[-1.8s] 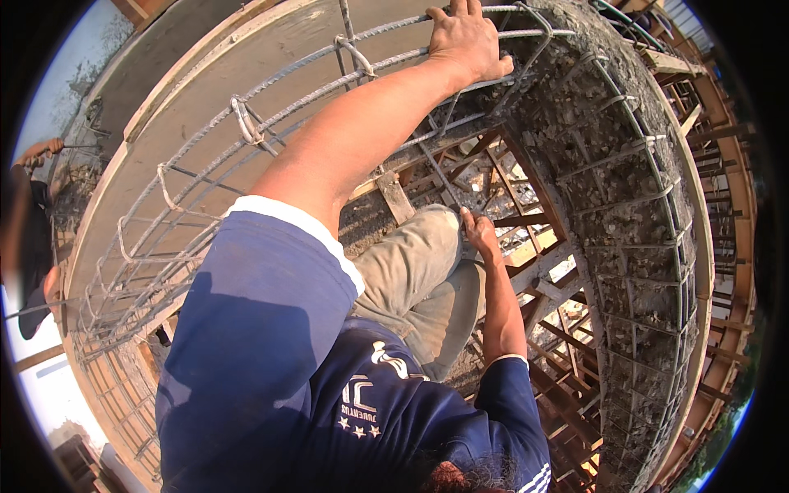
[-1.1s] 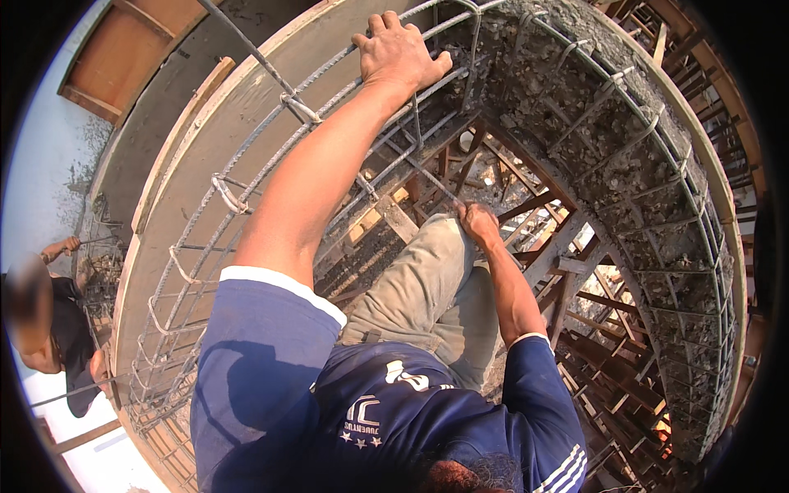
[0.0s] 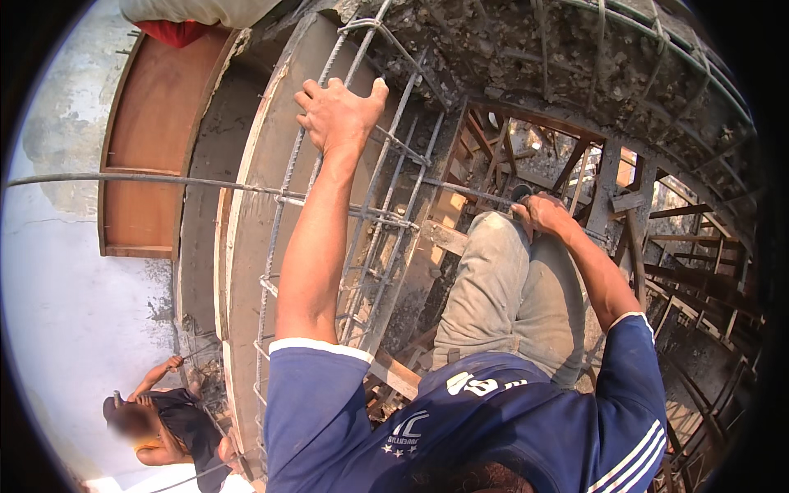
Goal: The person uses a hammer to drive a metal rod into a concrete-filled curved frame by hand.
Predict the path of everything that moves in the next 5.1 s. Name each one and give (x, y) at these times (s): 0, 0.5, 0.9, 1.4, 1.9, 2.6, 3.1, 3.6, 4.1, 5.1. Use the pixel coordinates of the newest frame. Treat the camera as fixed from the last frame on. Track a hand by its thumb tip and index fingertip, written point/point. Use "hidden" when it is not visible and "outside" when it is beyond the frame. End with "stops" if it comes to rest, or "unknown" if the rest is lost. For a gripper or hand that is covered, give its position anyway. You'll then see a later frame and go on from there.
metal rod (chisel): (505, 202) (516, 173) (516, 177) (496, 192) (512, 187) (516, 177) (537, 170) (534, 259) (537, 228) (533, 212)
left hand: (378, 86)/(333, 89) (380, 82)/(335, 86) (389, 72)/(344, 74) (383, 78)/(339, 83) (378, 80)/(336, 86) (380, 80)/(336, 85) (379, 79)/(336, 82) (352, 76)/(319, 73) (343, 58)/(316, 54) (333, 103)/(309, 90)
right hand: (517, 205)/(531, 214) (537, 197)/(548, 209) (521, 175)/(530, 184) (496, 190)/(512, 198) (531, 204)/(545, 217) (537, 202)/(548, 215) (549, 197)/(554, 210) (531, 268)/(547, 257) (536, 254)/(541, 254) (535, 240)/(538, 237)

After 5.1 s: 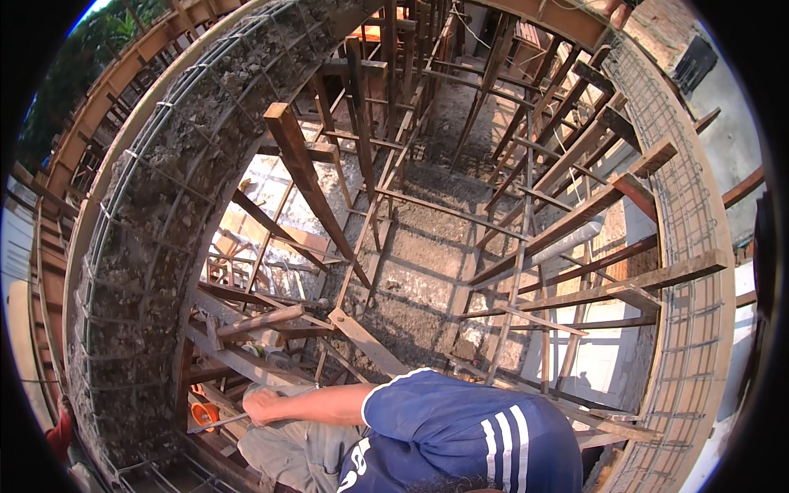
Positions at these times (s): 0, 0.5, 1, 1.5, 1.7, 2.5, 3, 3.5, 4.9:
metal rod (chisel): (234, 419) (235, 416) (235, 414) (238, 412) (232, 413) (225, 406) (229, 408) (225, 412) (225, 403)
right hand: (257, 417)/(259, 411) (258, 417)/(258, 410) (258, 414)/(260, 408) (261, 415)/(263, 405) (259, 417)/(262, 405) (260, 402)/(266, 395) (259, 406)/(261, 399) (257, 409)/(264, 403) (252, 395)/(263, 387)

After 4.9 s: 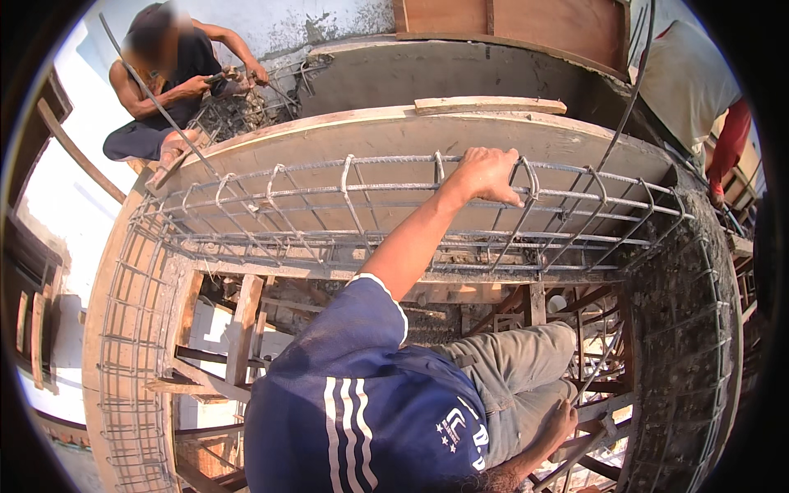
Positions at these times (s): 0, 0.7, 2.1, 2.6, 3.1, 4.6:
left hand: (515, 205)/(508, 162) (515, 205)/(505, 165) (517, 208)/(505, 166) (515, 209)/(506, 162) (519, 203)/(512, 159) (500, 179)/(498, 141)
right hand: (569, 399)/(560, 409) (569, 398)/(563, 408) (569, 399)/(563, 406) (570, 397)/(563, 407) (567, 392)/(562, 402) (555, 390)/(553, 393)

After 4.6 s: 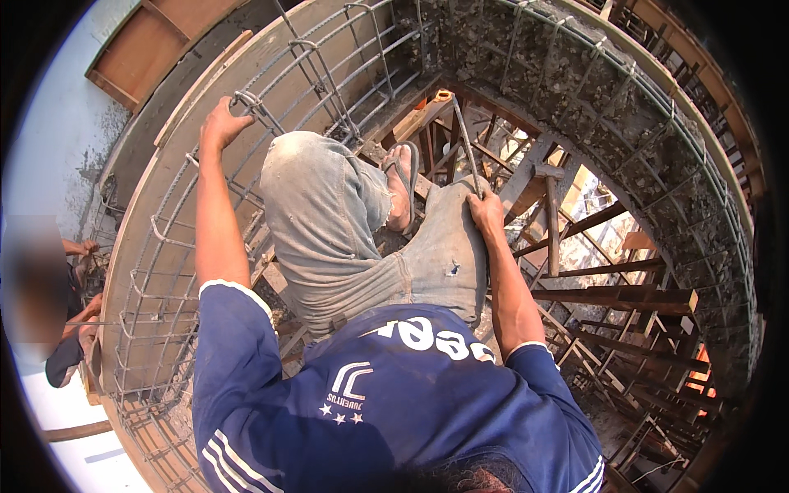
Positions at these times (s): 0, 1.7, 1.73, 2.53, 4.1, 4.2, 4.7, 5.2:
metal rod (chisel): (470, 155) (445, 157) (445, 156) (441, 66) outside outside outside outside
hammer with wooden handle: (552, 217) (552, 217) (552, 217) (552, 217) hidden hidden hidden outside
left hand: (251, 119)/(231, 100) (245, 110)/(227, 103) (256, 112)/(237, 106) (496, 108)/(448, 94) outside outside outside outside
right hand: (470, 194)/(476, 198) (450, 202)/(457, 210) (450, 201)/(457, 210) (518, 178)/(534, 178) unknown

